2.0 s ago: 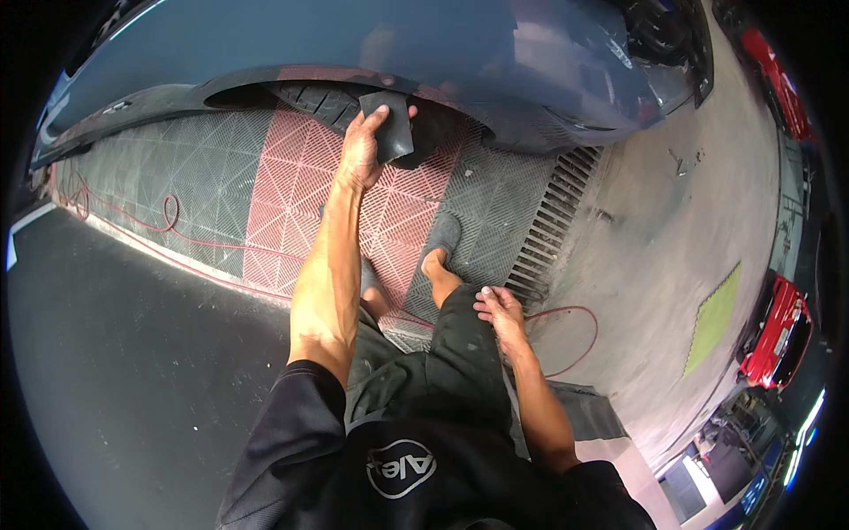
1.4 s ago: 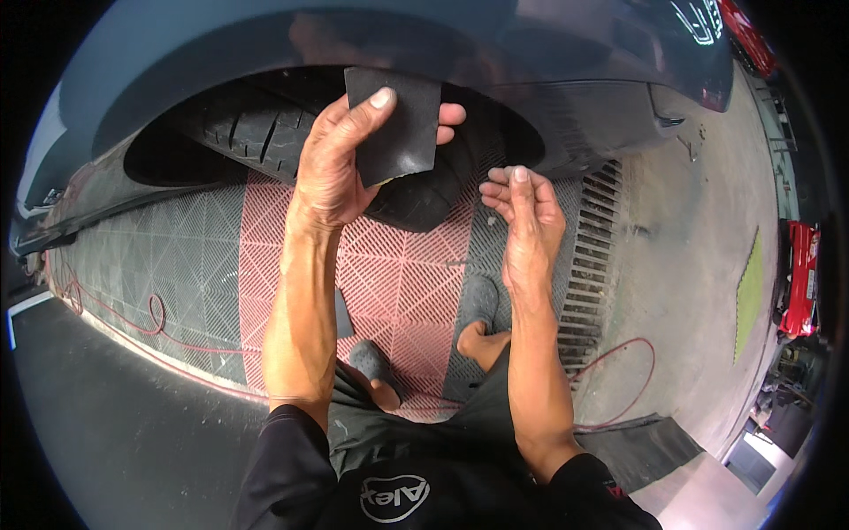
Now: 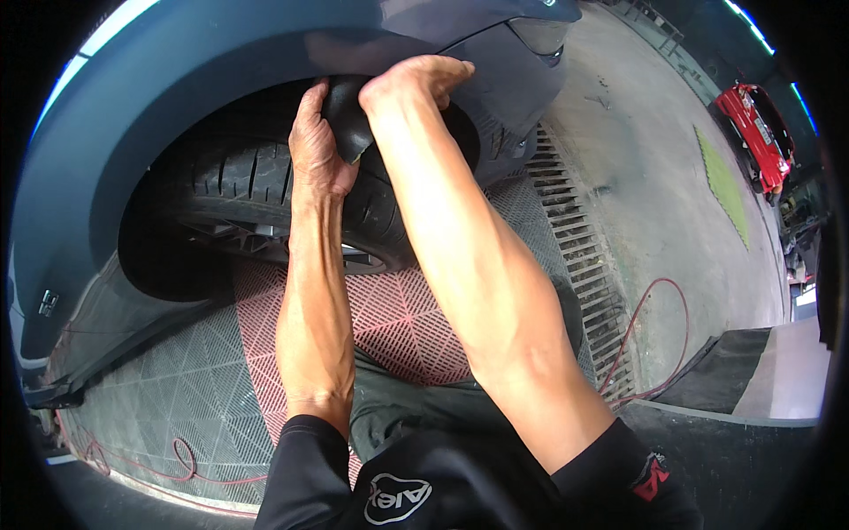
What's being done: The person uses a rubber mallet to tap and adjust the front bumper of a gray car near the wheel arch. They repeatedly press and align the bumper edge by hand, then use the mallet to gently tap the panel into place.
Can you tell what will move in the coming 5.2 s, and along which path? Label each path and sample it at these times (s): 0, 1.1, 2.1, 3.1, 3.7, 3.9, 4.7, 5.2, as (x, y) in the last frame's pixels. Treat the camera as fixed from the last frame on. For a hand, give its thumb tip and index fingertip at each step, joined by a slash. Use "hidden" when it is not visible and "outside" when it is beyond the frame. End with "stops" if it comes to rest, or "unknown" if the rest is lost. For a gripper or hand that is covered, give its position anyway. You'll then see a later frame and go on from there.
dark gray square rubber pad: (348, 117) (362, 120) (345, 120) (342, 119) (349, 112) (346, 115) (349, 131) (351, 141)
left hand: (314, 84)/(343, 73) (336, 98)/(375, 85) (327, 81)/(341, 74) (340, 78)/(359, 95) (359, 79)/(358, 89) (354, 78)/(358, 85) (339, 82)/(341, 90) (320, 148)/(326, 132)
right hand: (475, 77)/(439, 92) (475, 80)/(416, 100) (432, 85)/(402, 103) (468, 82)/(399, 73) unknown

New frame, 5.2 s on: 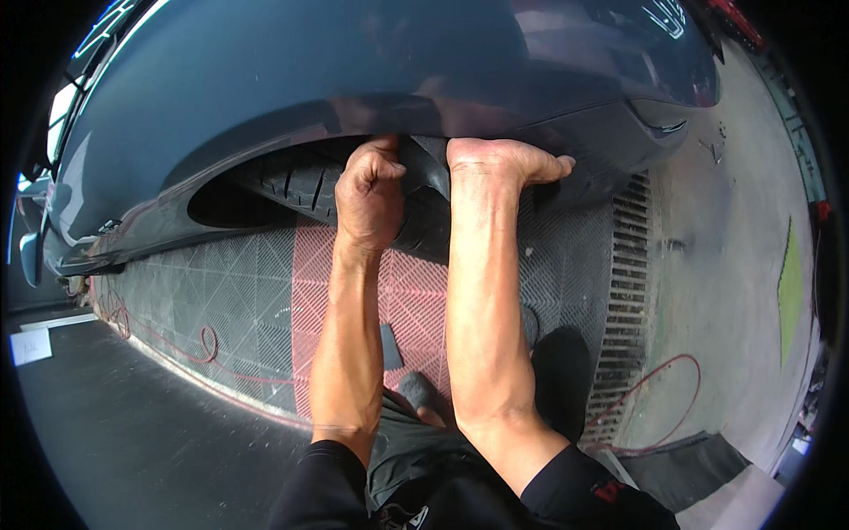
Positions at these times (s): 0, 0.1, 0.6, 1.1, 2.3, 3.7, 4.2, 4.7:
dark gray square rubber pad: (424, 164) (425, 172) (436, 175) (429, 182) hidden hidden hidden hidden
left hand: (388, 174)/(397, 160) (402, 169)/(409, 154) (418, 165)/(421, 176) (412, 166)/(420, 177) (443, 127)/(450, 127) (377, 50)/(397, 67) (372, 54)/(412, 105) (378, 55)/(423, 65)
right hand: (565, 163)/(523, 148) (568, 171)/(526, 159) (571, 182)/(522, 146) unknown

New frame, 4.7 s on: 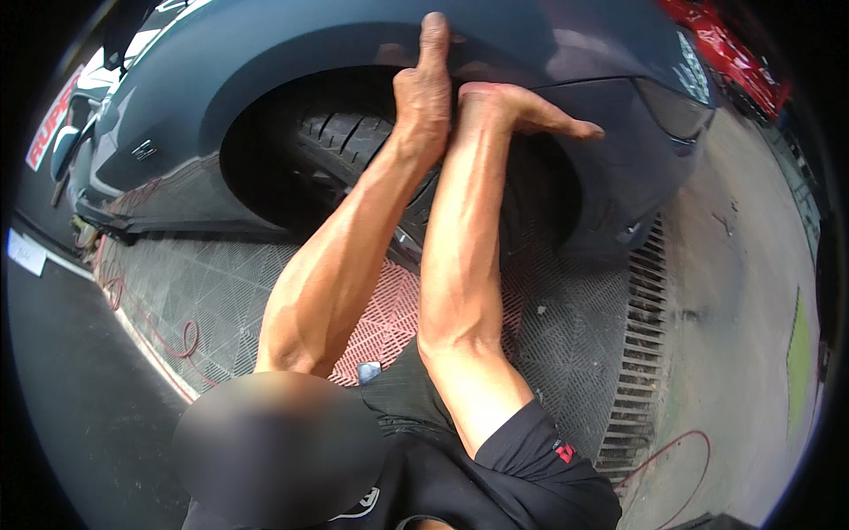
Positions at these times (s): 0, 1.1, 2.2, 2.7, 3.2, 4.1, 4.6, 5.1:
left hand: (432, 20)/(462, 61) (423, 331)/(419, 340) (397, 201)/(374, 230) (403, 202)/(376, 230) (418, 203)/(390, 221) (371, 179)/(388, 164) (367, 179)/(393, 168) (367, 181)/(397, 171)

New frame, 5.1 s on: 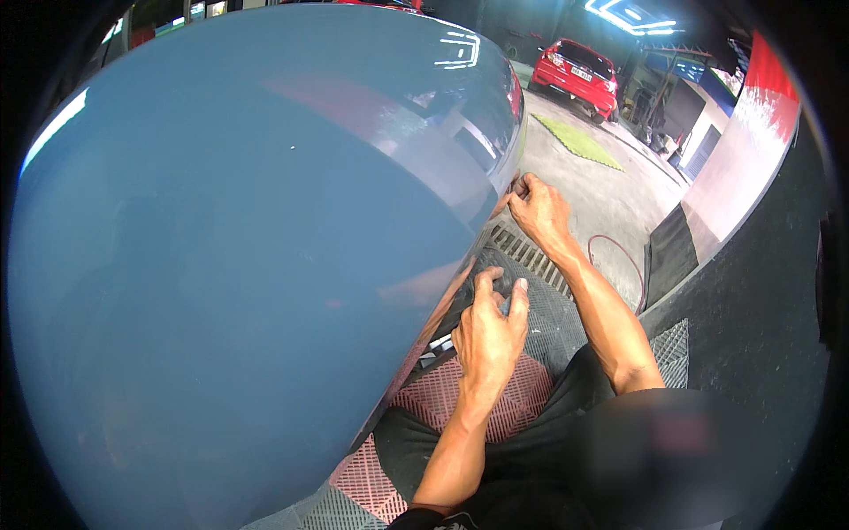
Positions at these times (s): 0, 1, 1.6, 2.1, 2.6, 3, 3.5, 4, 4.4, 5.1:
left hand: (522, 286)/(494, 275) (521, 287)/(493, 276) (521, 289)/(492, 277) (515, 290)/(487, 278) (503, 290)/(483, 281) (483, 290)/(466, 283) (457, 386)/(445, 389) (524, 312)/(511, 307) (498, 188)/(483, 185) (498, 189)/(487, 192)
right hand: (514, 193)/(523, 194) (516, 191)/(526, 159) (512, 194)/(521, 163) (508, 198)/(514, 185) (517, 186)/(493, 194) (507, 179)/(481, 189) (509, 180)/(492, 191) (510, 181)/(492, 190) (509, 179)/(489, 188) (504, 179)/(496, 195)

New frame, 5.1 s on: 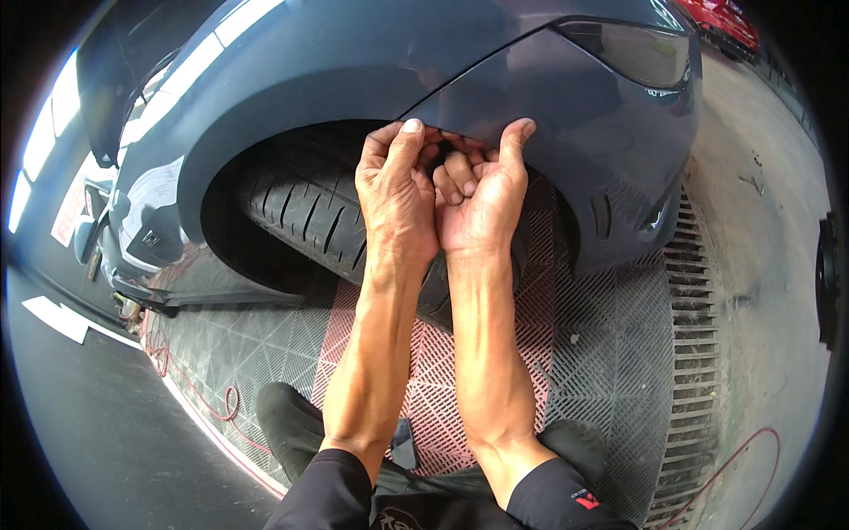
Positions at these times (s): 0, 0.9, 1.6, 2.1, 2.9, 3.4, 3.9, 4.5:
left hand: (413, 119)/(412, 122) (416, 119)/(435, 122) (397, 112)/(415, 116) (378, 112)/(395, 116) (415, 140)/(407, 125) (432, 157)/(428, 132) (431, 175)/(416, 147) (394, 195)/(399, 172)
right hand: (545, 128)/(457, 137) (536, 133)/(465, 148) (552, 132)/(466, 143) (541, 131)/(462, 133) (501, 112)/(428, 107) (579, 175)/(534, 189) outside outside

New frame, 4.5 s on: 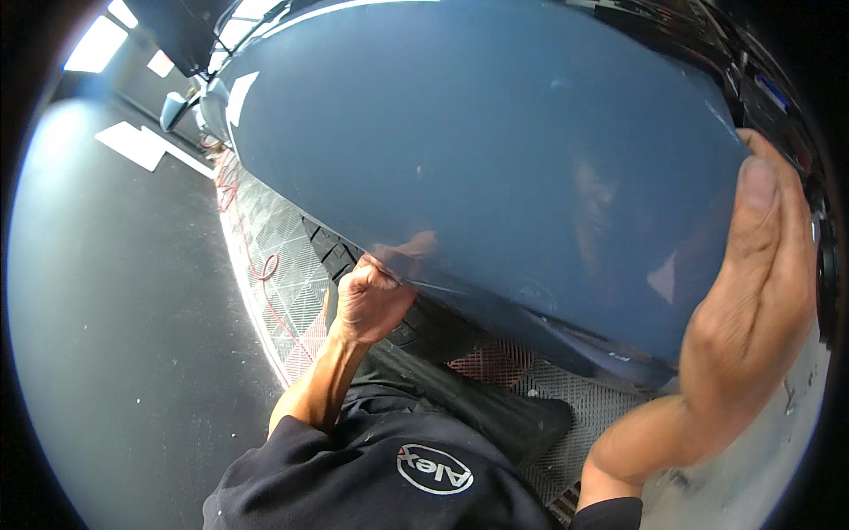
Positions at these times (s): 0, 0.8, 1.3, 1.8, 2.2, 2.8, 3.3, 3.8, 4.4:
left hand: (381, 288)/(394, 269) (393, 276)/(391, 263) (425, 259)/(420, 242) (431, 254)/(433, 229) (431, 234)/(450, 208) (436, 245)/(462, 226) (431, 252)/(444, 239) (433, 254)/(441, 239) (436, 255)/(437, 241)
right hand: (756, 190)/(748, 139) (760, 160)/(748, 122) (785, 114)/(777, 110) (776, 91)/(776, 97) unknown

